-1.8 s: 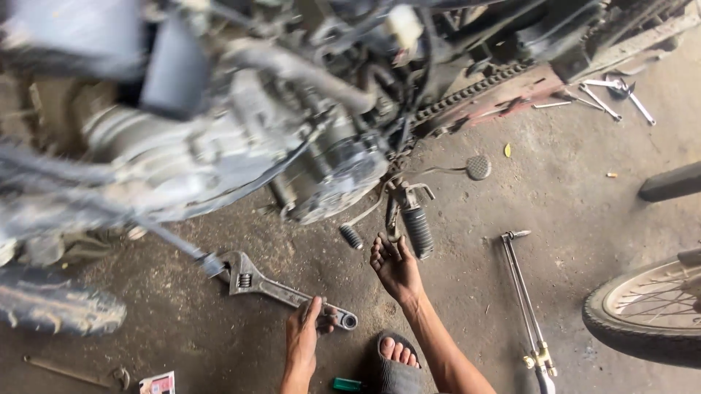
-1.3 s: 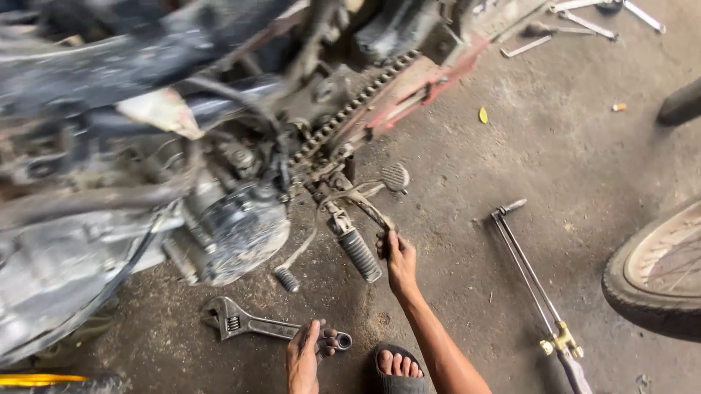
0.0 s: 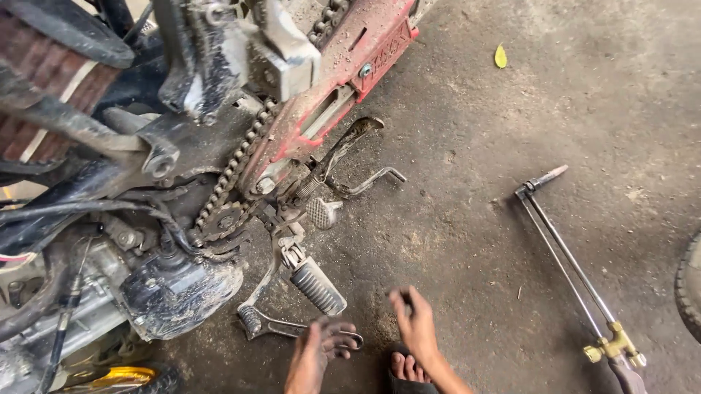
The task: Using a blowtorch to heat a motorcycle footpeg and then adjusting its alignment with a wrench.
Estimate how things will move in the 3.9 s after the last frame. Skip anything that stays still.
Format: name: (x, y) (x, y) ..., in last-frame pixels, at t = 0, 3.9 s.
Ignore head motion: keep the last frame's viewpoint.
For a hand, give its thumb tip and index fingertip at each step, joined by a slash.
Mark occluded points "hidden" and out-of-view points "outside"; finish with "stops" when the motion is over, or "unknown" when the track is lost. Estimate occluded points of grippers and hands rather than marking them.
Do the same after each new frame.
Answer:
ribbed rubber footpeg: (318, 287) (306, 297)
left hand: (316, 324)/(344, 316) (306, 334)/(324, 295)

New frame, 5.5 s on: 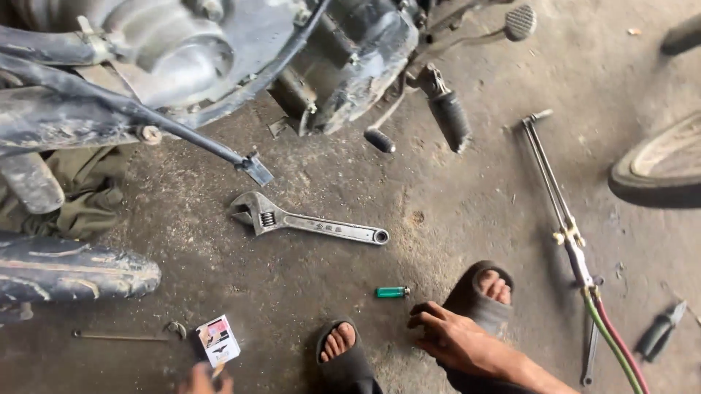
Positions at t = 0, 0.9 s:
cigarette: (217, 372) (401, 267)
left hand: (241, 370)/(225, 362) (408, 263)/(406, 254)
right hand: (415, 343)/(409, 328) (494, 304)/(495, 294)

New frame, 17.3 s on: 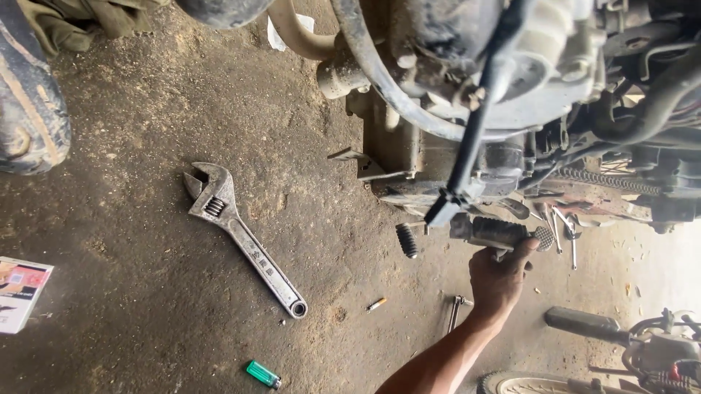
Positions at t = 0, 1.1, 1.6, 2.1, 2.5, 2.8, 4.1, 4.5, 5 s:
ribbed rubber footpeg: (495, 233) (492, 247) (502, 252) (498, 241) (491, 235) (492, 231) (448, 265) stops
left hand: (534, 240)/(529, 251) (511, 248)/(509, 281) (522, 252)/(517, 282) (520, 242)/(526, 269) (519, 238)/(524, 262) (522, 238)/(525, 254) (416, 276)/(416, 260) (431, 279)/(429, 263) (432, 271)/(440, 262)

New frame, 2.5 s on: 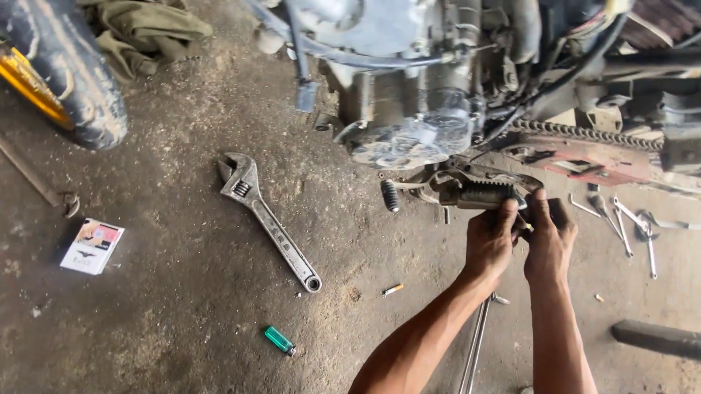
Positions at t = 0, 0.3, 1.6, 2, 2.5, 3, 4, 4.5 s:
ribbed rubber footpeg: (484, 196) (485, 193) (442, 226) (441, 224) (438, 220) stops
left hand: (513, 198)/(522, 223) (515, 196)/(525, 216) (407, 234)/(417, 227) (423, 238)/(431, 231) (422, 229)/(438, 227) (420, 230)/(436, 227) (425, 232)/(449, 235) (425, 232)/(450, 235)
right hand: (533, 192)/(524, 208) (529, 191)/(518, 202) (541, 191)/(542, 186) (535, 202)/(524, 209) (536, 199)/(522, 201) (539, 199)/(520, 195) (529, 211)/(521, 198) (523, 212)/(518, 205)

